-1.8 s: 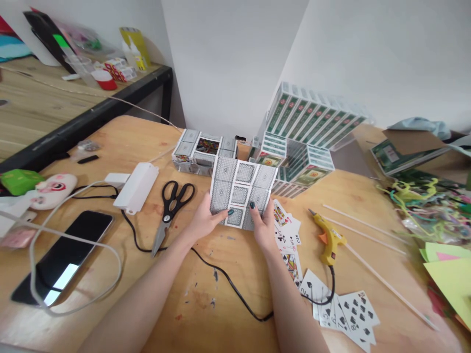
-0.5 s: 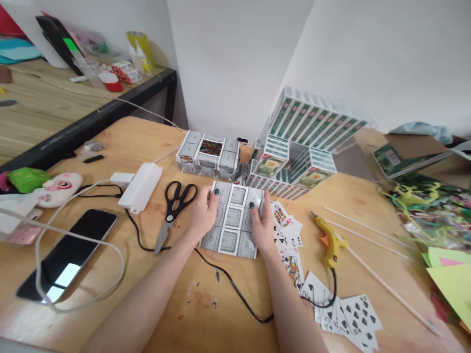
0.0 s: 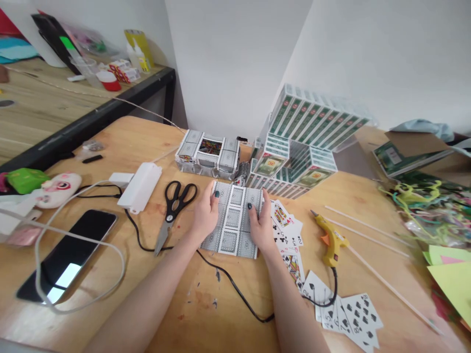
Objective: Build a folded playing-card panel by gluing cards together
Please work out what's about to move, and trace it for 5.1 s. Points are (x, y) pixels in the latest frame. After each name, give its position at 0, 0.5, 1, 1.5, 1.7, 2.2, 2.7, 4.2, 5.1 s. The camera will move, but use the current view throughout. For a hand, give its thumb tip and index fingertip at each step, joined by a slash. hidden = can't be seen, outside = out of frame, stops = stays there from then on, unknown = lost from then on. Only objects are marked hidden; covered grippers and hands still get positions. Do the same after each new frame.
folded playing-card panel with grey patterned backs: (233, 218) (235, 216) (241, 210) (237, 204) (238, 204) (237, 205) (235, 205) (236, 215) (235, 218)
left hand: (216, 196)/(216, 182) (217, 192)/(221, 185) (224, 199)/(224, 202) (219, 197)/(220, 199) (219, 197)/(220, 197) (219, 198)/(220, 196) (217, 198)/(218, 199) (222, 196)/(220, 183) (221, 198)/(222, 186)
right hand: (253, 206)/(263, 188) (256, 204)/(267, 188) (262, 202)/(274, 189) (256, 204)/(253, 200) (256, 205)/(253, 201) (256, 205)/(253, 201) (257, 205)/(258, 192) (260, 204)/(271, 189) (255, 205)/(264, 189)

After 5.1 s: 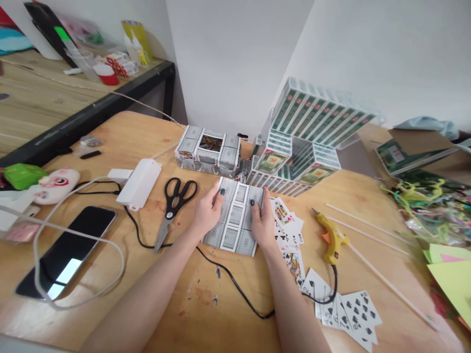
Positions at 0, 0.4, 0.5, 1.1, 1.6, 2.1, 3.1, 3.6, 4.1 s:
folded playing-card panel with grey patterned backs: (235, 216) (234, 210) (234, 211) (232, 211) (232, 208) (233, 209) (229, 205) (231, 206) (228, 226)
left hand: (221, 195)/(222, 183) (218, 191)/(218, 187) (217, 192)/(218, 186) (218, 191)/(219, 186) (220, 194)/(217, 194) (221, 195)/(218, 195) (219, 192)/(217, 188) (220, 192)/(218, 190) (222, 195)/(223, 193)
right hand: (255, 203)/(264, 187) (253, 201)/(257, 186) (252, 202)/(256, 186) (250, 204)/(255, 187) (250, 204)/(252, 193) (248, 206)/(250, 193) (240, 211)/(243, 204) (240, 212)/(242, 208) (248, 204)/(249, 191)

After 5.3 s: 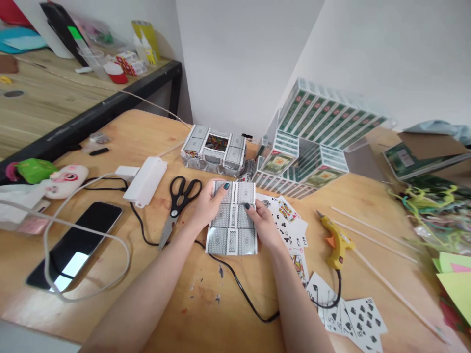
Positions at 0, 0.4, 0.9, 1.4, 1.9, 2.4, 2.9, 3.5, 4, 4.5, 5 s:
folded playing-card panel with grey patterned backs: (233, 217) (233, 221) (238, 212) (239, 214) (239, 214) (234, 220) (235, 220) (235, 207) (237, 207) (231, 200) (234, 198)
left hand: (225, 187)/(225, 186) (226, 190)/(225, 190) (234, 198)/(233, 195) (234, 199)/(234, 194) (235, 198)/(234, 199) (229, 192)/(228, 196) (230, 192)/(228, 200) (224, 185)/(222, 195) (232, 195)/(230, 191) (224, 188)/(224, 185) (226, 195)/(225, 188)
right hand: (248, 206)/(243, 202) (243, 209)/(242, 201) (251, 204)/(253, 196) (249, 205)/(254, 193) (253, 203)/(254, 194) (251, 202)/(259, 186) (252, 203)/(259, 187) (250, 203)/(246, 200) (250, 203)/(248, 203) (247, 210)/(239, 209) (246, 207)/(243, 210)

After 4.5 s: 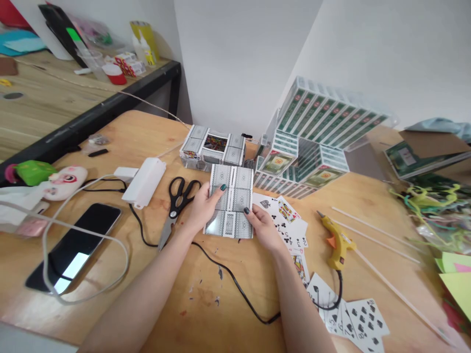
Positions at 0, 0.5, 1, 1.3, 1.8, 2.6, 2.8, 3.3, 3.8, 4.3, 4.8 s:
left hand: (223, 189)/(223, 186) (226, 195)/(225, 189) (226, 195)/(224, 190) (229, 211)/(230, 194) (229, 210)/(228, 194) (225, 196)/(223, 191) (226, 196)/(223, 192) (227, 197)/(224, 189) (229, 209)/(233, 198) (227, 216)/(231, 208) (233, 214)/(234, 198)
right hand: (246, 210)/(238, 210) (245, 208)/(242, 210) (243, 214)/(237, 210) (243, 212)/(238, 209) (241, 210)/(238, 205) (237, 210)/(244, 211) (241, 208)/(244, 206) (244, 207)/(245, 204) (242, 210)/(238, 203) (238, 214)/(236, 214) (238, 212)/(236, 209)

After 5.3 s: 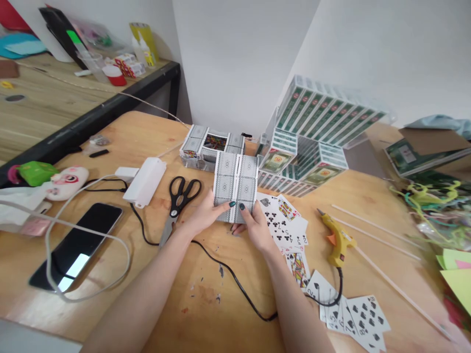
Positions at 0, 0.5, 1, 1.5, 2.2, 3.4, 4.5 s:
folded playing-card panel with grey patterned backs: (235, 188) (236, 189) (235, 190) (232, 214) (232, 216) (230, 235) (235, 239)
left hand: (233, 202)/(229, 190) (234, 206)/(227, 190) (233, 206)/(229, 189) (231, 202)/(232, 190) (232, 201)/(232, 192) (230, 197)/(232, 194) (236, 202)/(235, 198)
right hand: (241, 205)/(242, 206) (241, 206)/(243, 210) (240, 208)/(240, 212) (250, 207)/(246, 200) (246, 208)/(242, 202) (248, 204)/(253, 200) (250, 204)/(251, 202)

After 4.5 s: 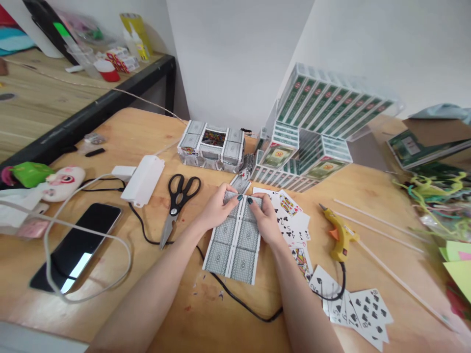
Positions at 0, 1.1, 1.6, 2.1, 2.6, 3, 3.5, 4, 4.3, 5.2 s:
folded playing-card panel with grey patterned backs: (236, 236) (239, 219) (238, 218) (238, 223) (231, 202) (239, 203) (240, 208) (242, 208) (242, 209) (241, 202)
right hand: (250, 200)/(251, 199) (250, 202)/(248, 194) (253, 198)/(255, 193) (254, 199)/(256, 195) (250, 209)/(248, 198) (257, 203)/(256, 198) (250, 206)/(251, 197) (250, 205)/(250, 197) (250, 205)/(251, 197) (257, 199)/(265, 189)

